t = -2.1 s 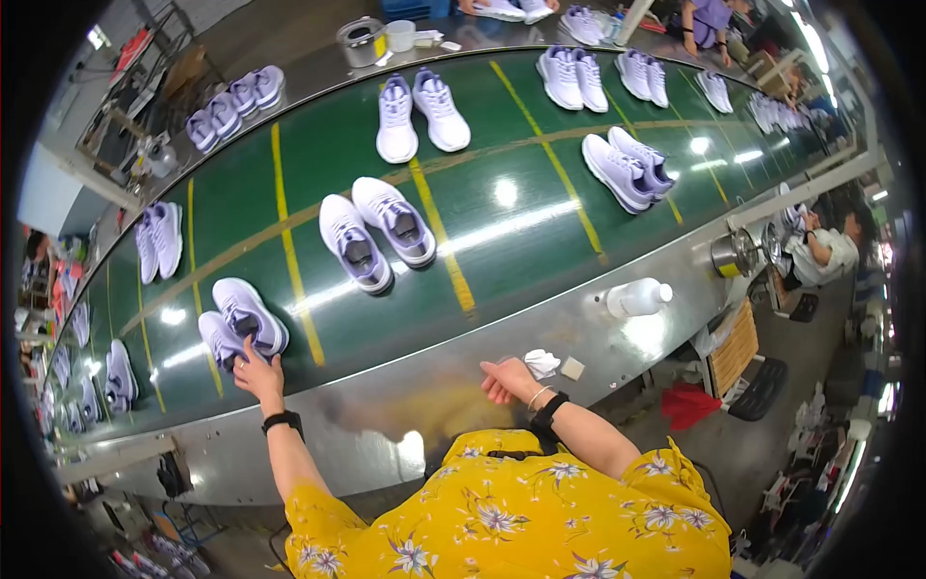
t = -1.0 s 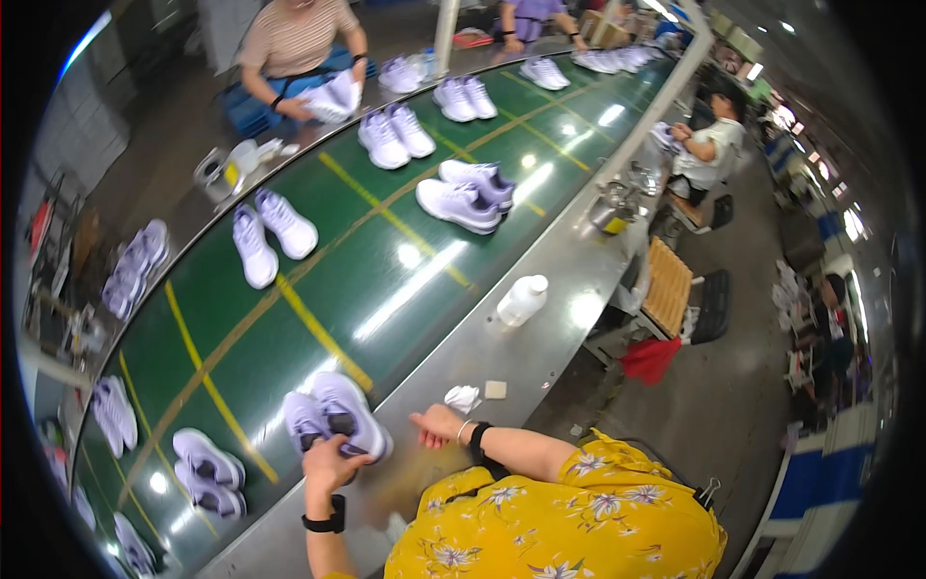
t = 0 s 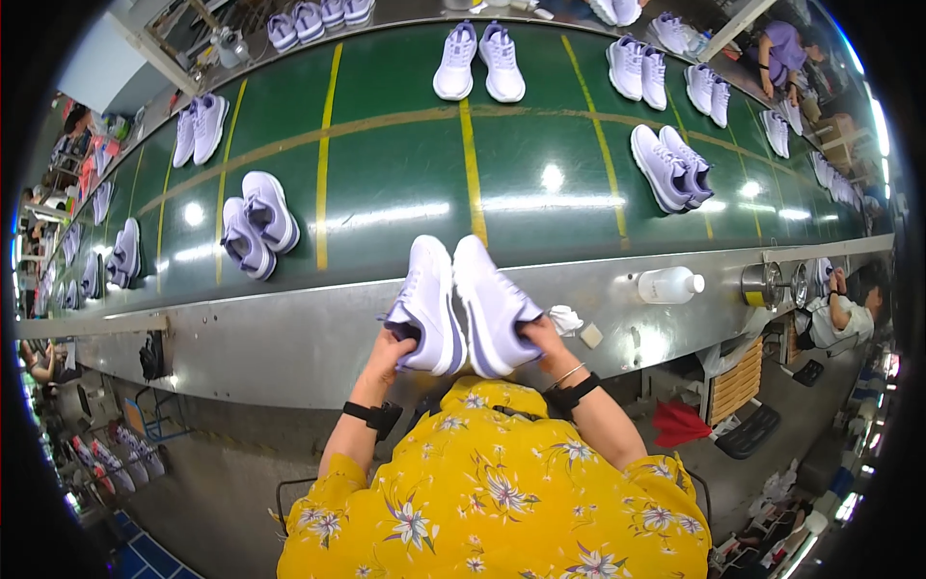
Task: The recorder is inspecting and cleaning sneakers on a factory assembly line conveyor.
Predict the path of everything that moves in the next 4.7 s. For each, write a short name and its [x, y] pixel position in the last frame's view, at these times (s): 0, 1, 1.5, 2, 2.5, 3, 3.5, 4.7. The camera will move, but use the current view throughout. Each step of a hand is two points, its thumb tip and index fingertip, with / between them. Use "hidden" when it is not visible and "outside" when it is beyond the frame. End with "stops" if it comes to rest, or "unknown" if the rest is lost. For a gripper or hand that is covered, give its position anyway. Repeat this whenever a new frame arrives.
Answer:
lavender sneaker: [430, 305] [448, 294] [536, 281] [511, 292] [503, 296] stops
lavender sneaker: [492, 305] [500, 310] [436, 315] stops
small white cloth: [566, 318] [566, 318] [571, 316] [575, 314] [572, 271] [565, 252] [566, 272] [565, 243]
left hand: [416, 345]/[413, 313] [438, 362]/[435, 317] [528, 321]/[510, 268] [501, 307]/[496, 286] stops
right hand: [513, 330]/[508, 305] [501, 325]/[496, 294] [562, 320]/[560, 309] [564, 326]/[570, 309] [560, 272]/[561, 267] [552, 263]/[551, 257] [548, 286]/[548, 281] [548, 258]/[547, 253]

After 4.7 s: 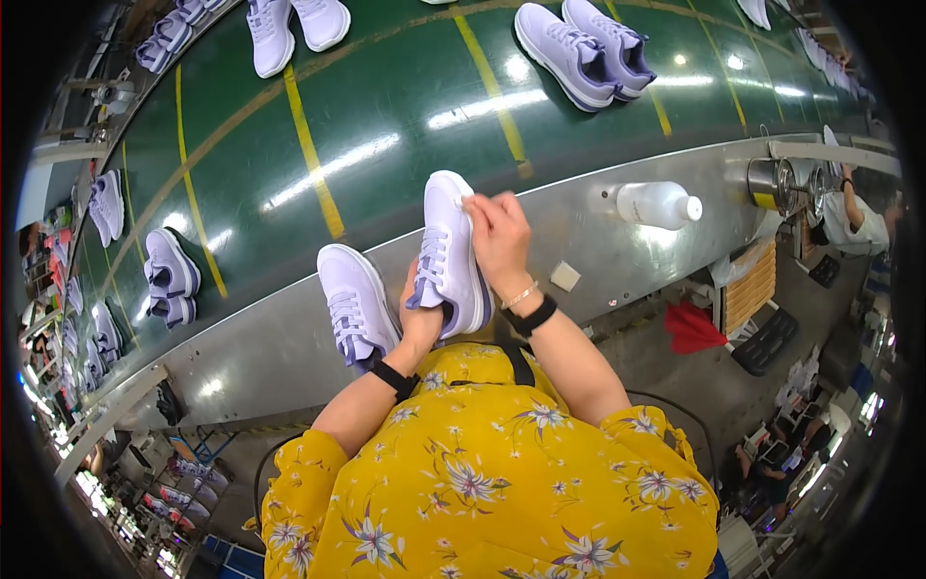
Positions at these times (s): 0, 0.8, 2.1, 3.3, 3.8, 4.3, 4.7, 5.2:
lavender sneaker: [450, 255] [486, 244] [473, 279] [474, 271] [485, 269] [405, 238] [307, 306] [341, 309]
small white cloth: [467, 203] [531, 197] [508, 245] [520, 239] [556, 249] [545, 259] [514, 260] [521, 256]
left hand: [436, 277]/[428, 251] [439, 276]/[457, 248] [463, 295]/[487, 277] [459, 296]/[484, 279] [456, 295]/[482, 279] [380, 278]/[370, 255] [319, 341]/[293, 318] [358, 347]/[325, 314]
right hand: [471, 207]/[468, 202] [532, 189]/[527, 188] [519, 251]/[512, 249] [521, 243]/[517, 237] [553, 239]/[551, 235] [543, 247]/[543, 241] [518, 254]/[517, 244] [438, 317]/[418, 278]

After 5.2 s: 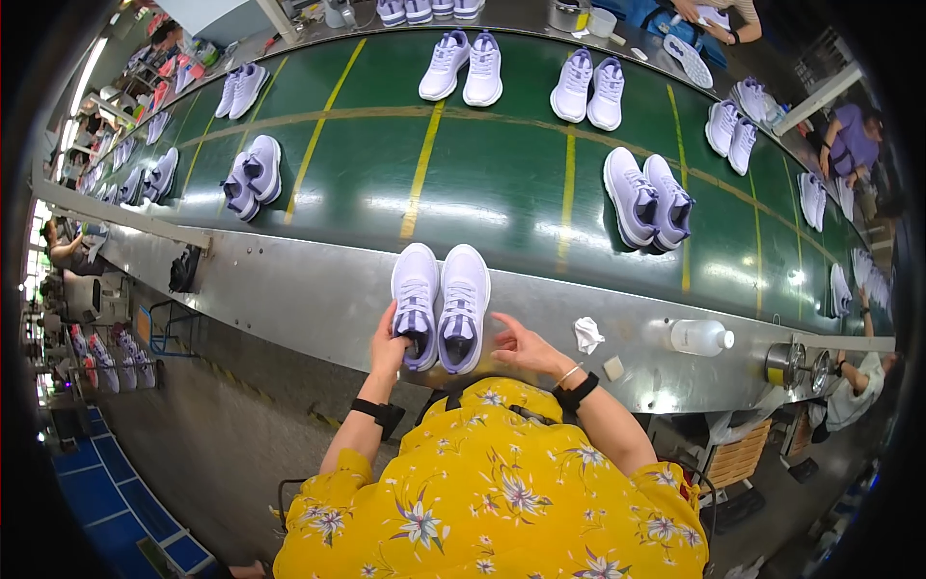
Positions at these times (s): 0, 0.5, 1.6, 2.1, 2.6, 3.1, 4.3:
lavender sneaker: [415, 304] [439, 302] [466, 309] [456, 303] [445, 300] [425, 302] [376, 167]
lavender sneaker: [463, 307] [490, 295] [514, 300] [533, 292] [530, 288] [492, 290] [422, 177]
left hand: [410, 343]/[397, 299] [413, 297]/[422, 295] [461, 308]/[442, 294] [450, 352]/[448, 315] [423, 326]/[434, 310] [425, 330]/[416, 288] [400, 213]/[388, 178]
right hand: [497, 353]/[496, 315] [518, 297]/[508, 284] [537, 293]/[535, 303] [549, 340]/[542, 324] [549, 332]/[541, 312] [522, 322]/[522, 298] [557, 316]/[557, 303]

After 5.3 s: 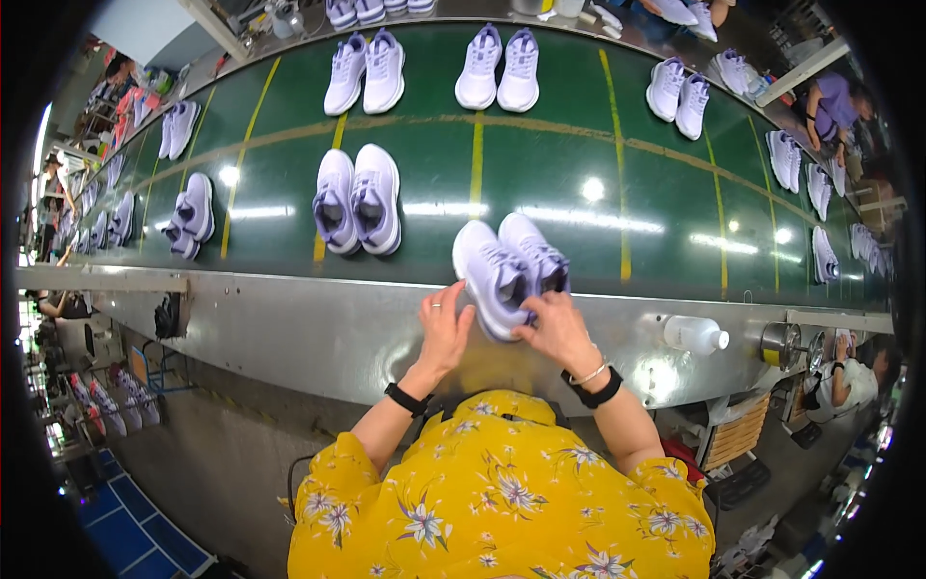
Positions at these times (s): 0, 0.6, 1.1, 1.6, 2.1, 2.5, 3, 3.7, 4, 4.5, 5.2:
lavender sneaker: [489, 278] [466, 314] [473, 323] [497, 329] [503, 328] [506, 330] [470, 310] [582, 325] [584, 315] [577, 318] [603, 317]
lavender sneaker: [535, 261] [517, 324] [556, 323] [569, 326] [574, 326] [576, 327] [554, 316] stops
small white cloth: [586, 333] [586, 333] [586, 333] [586, 333] [586, 333] [586, 333] [586, 333] [595, 336] [722, 365] [806, 346] [796, 343]
left hand: [468, 311]/[460, 285] [481, 351]/[451, 313] [462, 358]/[463, 333] [478, 373]/[481, 340] [481, 374]/[483, 337] [485, 373]/[479, 335] [439, 351]/[437, 321] [522, 347]/[533, 319] [536, 340]/[540, 309] [525, 337]/[529, 303] [581, 323]/[562, 273]
right hand: [516, 333]/[524, 311] [542, 357]/[553, 327] [569, 348]/[561, 333] [580, 347]/[564, 334] [589, 346]/[569, 336] [589, 342]/[571, 334] [546, 366]/[541, 336] [591, 344]/[596, 339] [717, 369]/[722, 368] [806, 346]/[807, 346] [800, 344]/[800, 344]

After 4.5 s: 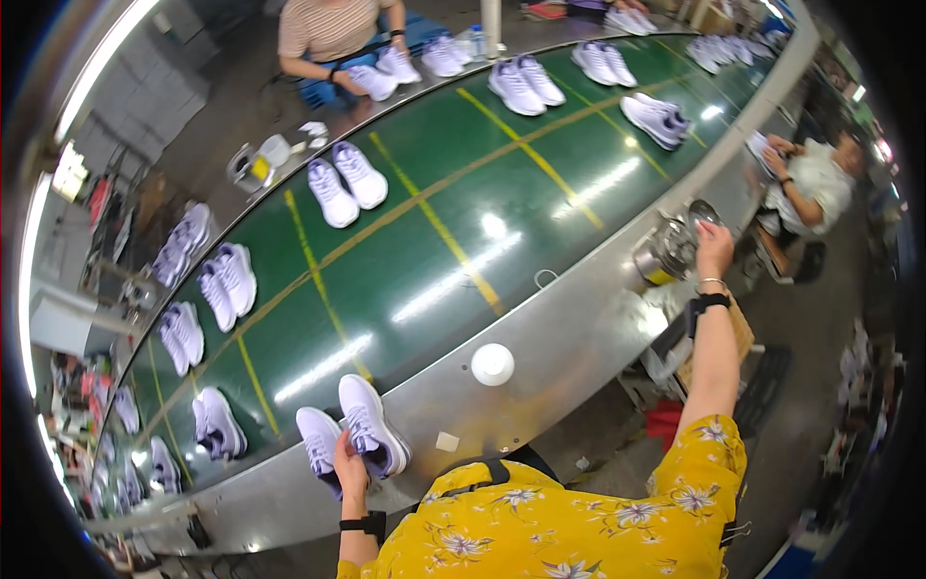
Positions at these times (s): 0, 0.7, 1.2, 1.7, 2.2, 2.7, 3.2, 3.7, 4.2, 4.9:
lavender sneaker: [373, 426] [375, 422] [381, 420] [398, 429] [401, 427] [403, 426] [401, 425] [388, 430] stops
small white cloth: [700, 224] [691, 229] [714, 218] [411, 402] [383, 391] [378, 382] [387, 387] hidden hidden hidden
left hand: [356, 457]/[346, 430] [389, 423]/[346, 397] [392, 422]/[349, 395] [402, 436]/[364, 409] [411, 434]/[368, 408] [415, 431]/[372, 405] [415, 431]/[372, 404] [395, 433]/[363, 409] [394, 431]/[366, 401] [399, 426]/[370, 394]
right hand: [698, 226]/[701, 224] [695, 226]/[697, 225] [709, 218]/[712, 217] [417, 403]/[413, 397] [383, 396]/[381, 393] [382, 386]/[380, 383] [389, 390]/[388, 383] [373, 398]/[377, 396] [367, 390]/[370, 387] [368, 385]/[371, 381]

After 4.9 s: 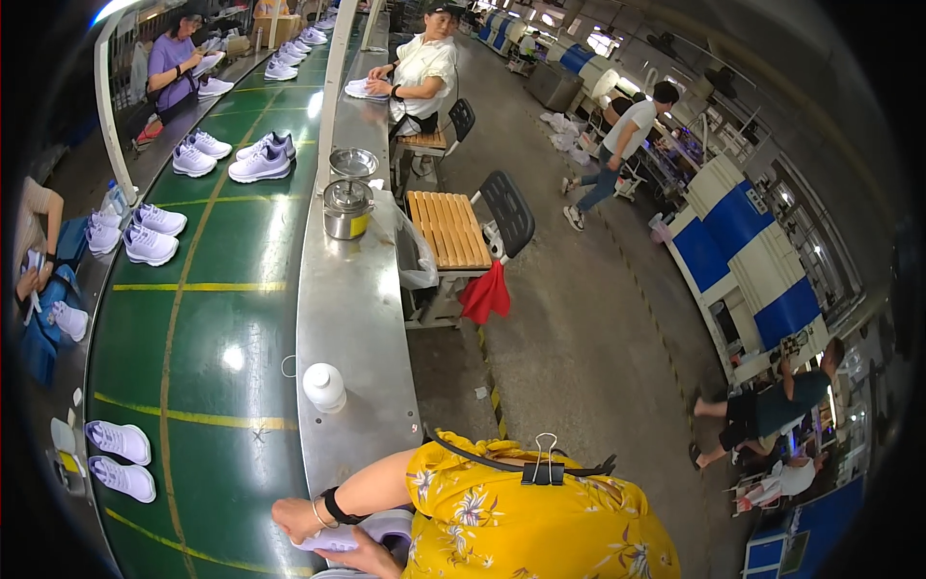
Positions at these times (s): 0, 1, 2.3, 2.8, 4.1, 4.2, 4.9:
lavender sneaker: [352, 536] [350, 535] [343, 534] [345, 533] [340, 543] [342, 543] [331, 514]
left hand: [355, 529]/[310, 541] [350, 506]/[306, 509] [339, 520]/[299, 527] [335, 522]/[296, 528] [324, 531]/[278, 534] [325, 531]/[279, 534] [345, 550]/[315, 516]
right hand: [298, 535]/[295, 530] [306, 535]/[301, 530] [300, 533]/[299, 529] [284, 533]/[285, 529] [342, 533]/[342, 532] [348, 534]/[347, 532] [363, 469]/[361, 469]

